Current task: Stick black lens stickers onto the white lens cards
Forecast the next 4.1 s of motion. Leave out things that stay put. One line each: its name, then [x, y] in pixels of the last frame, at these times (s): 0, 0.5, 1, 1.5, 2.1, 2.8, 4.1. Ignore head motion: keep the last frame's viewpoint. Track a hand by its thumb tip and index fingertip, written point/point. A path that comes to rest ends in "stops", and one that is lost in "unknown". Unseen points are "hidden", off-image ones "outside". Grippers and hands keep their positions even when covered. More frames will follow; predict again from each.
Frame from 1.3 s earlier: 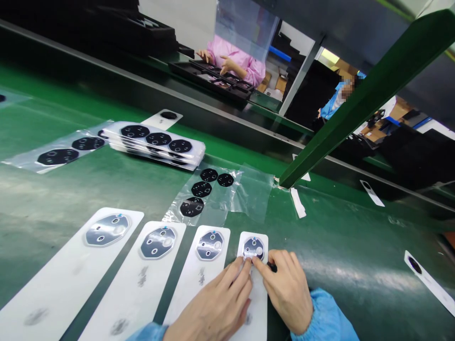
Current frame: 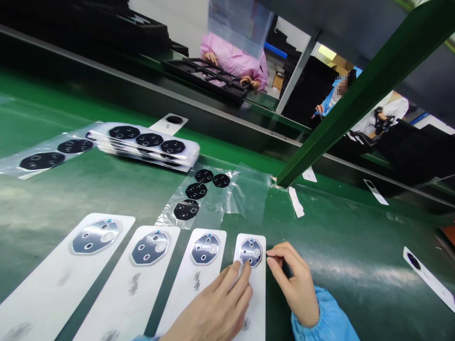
small dark sticky wad: [267, 255] [261, 253] [251, 262] [250, 260] [261, 250] [270, 242] [244, 246]
left hand: [249, 300]/[249, 283] [246, 305]/[250, 283] [245, 308]/[249, 283] [243, 305]/[250, 284] [242, 303]/[250, 281] [239, 303]/[250, 279] [245, 307]/[251, 283]
right hand: [271, 259]/[266, 261] [263, 255]/[261, 254] [261, 261]/[252, 265] [258, 256]/[253, 263] [264, 249]/[263, 258] [274, 239]/[271, 248] [252, 245]/[249, 253]

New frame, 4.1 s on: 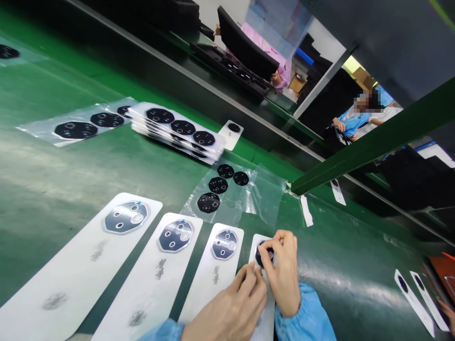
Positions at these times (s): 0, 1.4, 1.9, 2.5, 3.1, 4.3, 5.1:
white lens card: [261, 286] [261, 289] [262, 291] [261, 291] [252, 292] stops
small dark sticky wad: [259, 247] [258, 253] [273, 241] [304, 264] [288, 267] [224, 259] [225, 260]
left hand: [260, 307]/[264, 285] [259, 304]/[262, 284] [259, 303]/[264, 281] [260, 304]/[263, 280] [233, 329]/[243, 304] [208, 316]/[222, 288] [212, 317]/[222, 293]
right hand: [267, 248]/[263, 255] [268, 253]/[261, 259] [274, 241]/[272, 245] [309, 268]/[308, 272] [291, 271]/[290, 276] [234, 263]/[223, 264] [235, 259]/[227, 264]

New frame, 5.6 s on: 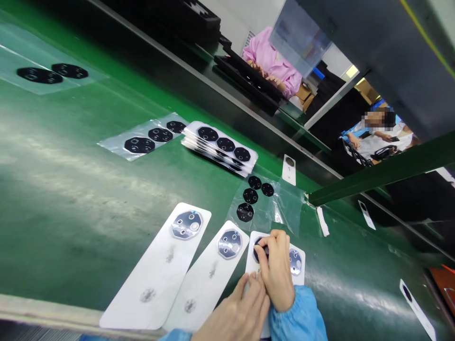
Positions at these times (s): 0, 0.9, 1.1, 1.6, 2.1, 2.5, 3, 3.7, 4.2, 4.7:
white lens card: [256, 277] [257, 277] [260, 279] [260, 281] [260, 282] [263, 287] [263, 287] [260, 286] stops
small dark sticky wad: [256, 246] [258, 243] [274, 239] [285, 235] [296, 266] [266, 301] [273, 334] [273, 261] [260, 247] [271, 241]
left hand: [262, 307]/[266, 290] [260, 310]/[265, 287] [256, 309]/[265, 288] [254, 307]/[267, 285] [258, 303]/[267, 285] [268, 321]/[271, 325] [257, 334]/outside [264, 301]/[266, 280] [258, 297]/[262, 274] [256, 298]/[262, 272]
right hand: [263, 245]/[259, 250] [263, 242]/[260, 247] [277, 240]/[274, 244] [283, 235]/[280, 240] [298, 268]/[295, 266] [271, 306]/[264, 315] [280, 327]/[277, 288] [277, 264]/[274, 268] [267, 251]/[262, 250] [272, 242]/[269, 246]

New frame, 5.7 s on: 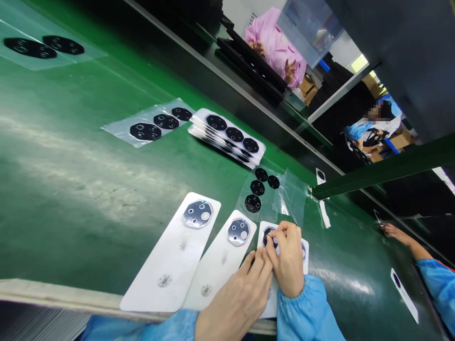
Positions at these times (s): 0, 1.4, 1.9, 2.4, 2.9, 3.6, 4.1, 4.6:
small dark sticky wad: [267, 236] [286, 249] [283, 286] [288, 292] [293, 297] [248, 239] [238, 245] [238, 241]
left hand: [264, 281]/[271, 260] [276, 267]/[278, 259] [269, 307]/[286, 290] unknown
right hand: [272, 237]/[267, 240] [287, 249]/[281, 252] [288, 302]/[269, 291] unknown

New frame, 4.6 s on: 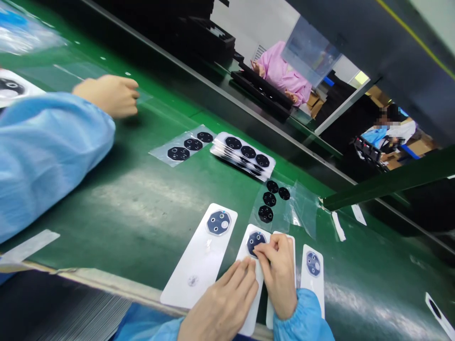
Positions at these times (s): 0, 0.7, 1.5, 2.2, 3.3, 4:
white lens card: [202, 256] [202, 256] [202, 256] [197, 249] [196, 248] [198, 246]
white lens card: [247, 271] [247, 270] [246, 269] [229, 289] stops
small dark sticky wad: [255, 248] [250, 241] [249, 240] [221, 226] [212, 230] [209, 217]
left hand: [248, 290]/[255, 277] [248, 290]/[255, 276] [246, 289]/[256, 276] [207, 278]/[225, 260] [198, 274]/[221, 256] [203, 278]/[220, 257]
right hand: [264, 250]/[255, 254] [259, 238]/[254, 243] [257, 238]/[253, 244] [230, 224]/[225, 230] [222, 225]/[217, 232] [221, 210]/[216, 217]

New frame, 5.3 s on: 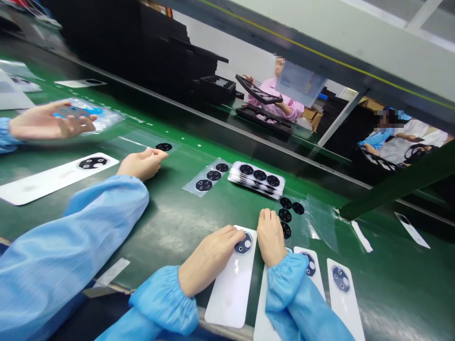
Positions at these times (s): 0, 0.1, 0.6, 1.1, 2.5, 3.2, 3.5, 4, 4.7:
clear protective film with blue tab: [244, 243] [244, 243] [242, 243] [240, 242] [241, 243] [239, 243] [239, 244] [239, 245] [237, 260]
left hand: [235, 239]/[243, 247] [233, 240]/[243, 248] [236, 245]/[247, 253] [243, 231]/[253, 226] [232, 248]/[241, 248] [242, 228]/[249, 231] [242, 230]/[251, 231] [244, 228]/[251, 232] [231, 259]/[236, 269]
right hand: [266, 225]/[254, 217] [270, 225]/[258, 209] [255, 283]/[235, 271] [253, 285]/[238, 270] [255, 287]/[238, 270] [255, 284]/[238, 270] [255, 283]/[239, 269] [255, 283]/[239, 269] [253, 288]/[239, 269]

